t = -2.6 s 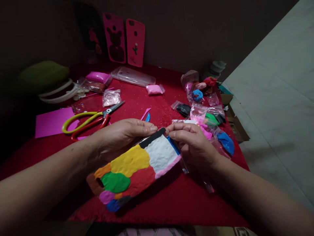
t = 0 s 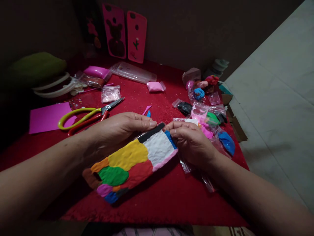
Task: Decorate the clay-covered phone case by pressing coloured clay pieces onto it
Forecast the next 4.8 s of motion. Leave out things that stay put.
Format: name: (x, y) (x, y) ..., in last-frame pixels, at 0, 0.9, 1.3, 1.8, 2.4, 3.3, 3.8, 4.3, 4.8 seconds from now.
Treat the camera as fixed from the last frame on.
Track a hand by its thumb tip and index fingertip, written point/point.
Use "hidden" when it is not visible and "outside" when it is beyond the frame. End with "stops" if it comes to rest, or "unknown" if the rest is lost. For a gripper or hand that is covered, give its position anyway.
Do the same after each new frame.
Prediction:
clay-covered phone case: (132, 162) (132, 161) (147, 160) (154, 173) (153, 174) (153, 176) (153, 182) (152, 180) (152, 179)
left hand: (159, 127)/(162, 133) (159, 127)/(161, 132) (159, 123)/(160, 128) (159, 135)/(162, 130) (165, 134)/(163, 130) (164, 139)/(164, 135) (165, 140)/(164, 139) (165, 139)/(164, 139) (161, 139)/(164, 137)
right hand: (169, 134)/(165, 135) (167, 135)/(164, 135) (171, 131)/(168, 129) (166, 138)/(162, 137) (164, 139)/(165, 139) (162, 138)/(165, 145) (161, 140)/(165, 150) (162, 141)/(170, 147) (163, 138)/(167, 145)

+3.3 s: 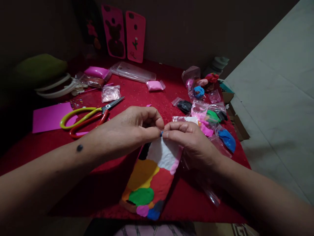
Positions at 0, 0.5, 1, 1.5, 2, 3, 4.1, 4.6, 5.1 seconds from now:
clay-covered phone case: (152, 172) (153, 178) (152, 177) (152, 176) (150, 176) (149, 177) (147, 172) (146, 168) (147, 167)
left hand: (163, 137)/(163, 133) (164, 138)/(163, 136) (164, 136)/(163, 137) (160, 136)/(163, 135) (162, 135)/(163, 134) (161, 137)/(162, 135) (163, 134)/(161, 129) (160, 130)/(158, 127) (161, 131)/(161, 126)
right hand: (161, 135)/(165, 142) (161, 138)/(165, 147) (161, 138)/(169, 145) (162, 136)/(166, 142) (165, 135)/(168, 136) (167, 133)/(174, 138) (162, 137)/(165, 139) (165, 133)/(167, 137) (162, 134)/(165, 138)

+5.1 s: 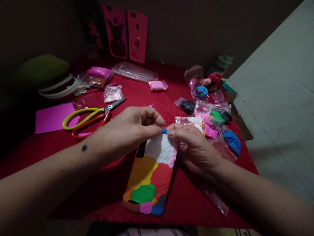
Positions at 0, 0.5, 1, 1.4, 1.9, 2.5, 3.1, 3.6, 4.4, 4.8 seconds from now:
clay-covered phone case: (151, 169) (152, 171) (151, 171) (151, 169) (152, 168) (156, 168) (157, 170) (154, 174) (155, 171) (157, 165)
left hand: (165, 132)/(164, 127) (168, 133)/(166, 130) (165, 132)/(164, 129) (160, 121)/(159, 121) (159, 125)/(163, 128) (161, 120)/(163, 123) (162, 119)/(161, 122) (163, 128)/(159, 129) (155, 118)/(155, 123) (153, 118)/(149, 128)
right hand: (166, 135)/(169, 139) (172, 131)/(170, 133) (172, 132)/(167, 132) (172, 133)/(171, 135) (173, 131)/(172, 132) (175, 129)/(172, 130) (174, 130)/(171, 130) (172, 134)/(167, 133) (174, 132)/(170, 133) (175, 128)/(176, 128)

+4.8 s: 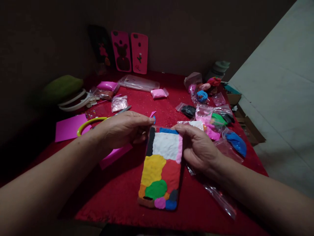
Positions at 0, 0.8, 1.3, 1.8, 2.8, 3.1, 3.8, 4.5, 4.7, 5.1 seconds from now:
clay-covered phone case: (161, 167) (158, 151) (161, 141) (165, 145) (175, 131) (183, 124) (195, 129) (194, 139) (190, 140) (189, 143)
blue plastic sculpting knife: (155, 120) (155, 120) (155, 120) (155, 120) (155, 120) (155, 120) (160, 126) (171, 120) (170, 124) (174, 128)
left hand: (155, 123)/(152, 133) (151, 116)/(144, 121) (145, 110)/(141, 112) (147, 111)/(147, 114) (115, 119)/(116, 121) (121, 122)/(120, 124) (149, 134)/(152, 134) (165, 128)/(164, 138) (165, 127)/(166, 132) (170, 135)/(171, 140)
right hand: (175, 132)/(177, 132) (174, 125)/(171, 124) (170, 128)/(167, 126) (170, 130)/(166, 130) (182, 126)/(175, 121) (189, 119)/(187, 115) (202, 128)/(202, 120) (198, 136)/(191, 129) (195, 138)/(189, 131) (197, 138)/(189, 133)

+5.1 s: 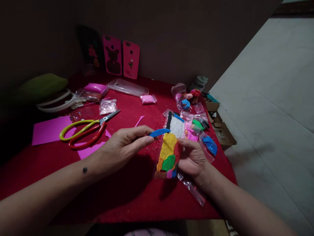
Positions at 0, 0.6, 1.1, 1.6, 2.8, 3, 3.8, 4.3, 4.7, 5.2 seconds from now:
blue plastic sculpting knife: (158, 133) (158, 135) (157, 138) (156, 137) (156, 141) (155, 137) (154, 136) (154, 137) stops
left hand: (155, 139)/(156, 143) (150, 142)/(154, 145) (153, 136)/(147, 150) (154, 137)/(141, 148) (154, 140)/(140, 151) (153, 136)/(141, 148) (152, 136)/(141, 149) (150, 139)/(141, 153) (150, 141)/(138, 155) (150, 146)/(141, 159)
right hand: (177, 142)/(171, 137) (177, 142)/(170, 139) (175, 139)/(167, 137) (171, 135)/(161, 135) (171, 134)/(163, 137) (171, 135)/(163, 135) (174, 131)/(166, 134) (175, 130)/(168, 133) stops

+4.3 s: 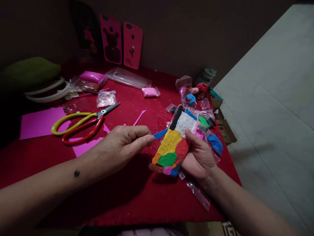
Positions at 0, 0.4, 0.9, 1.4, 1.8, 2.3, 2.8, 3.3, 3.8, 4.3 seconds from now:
clay-covered phone case: (174, 142) (175, 141) (175, 141) (175, 141) (174, 141) (174, 142) (175, 141) (175, 141) (170, 147) (172, 140)
blue plastic sculpting knife: (159, 135) (159, 136) (159, 138) (156, 135) (158, 138) (159, 140) (159, 143) (158, 137) (156, 132) (150, 124)
left hand: (155, 138)/(143, 152) (154, 139)/(140, 154) (154, 146)/(143, 159) (150, 144)/(143, 154) (153, 147)/(147, 157) (151, 148)/(145, 159) (148, 152)/(144, 166) (150, 144)/(147, 153) (151, 134)/(150, 144) (146, 130)/(144, 137)
right hand: (182, 128)/(173, 130) (183, 129)/(175, 130) (182, 128)/(174, 129) (184, 128)/(171, 130) (183, 130)/(174, 131) (184, 129)/(174, 130) (183, 128)/(170, 128) (184, 127)/(173, 128) (179, 135)/(172, 133) (180, 139)/(174, 131)

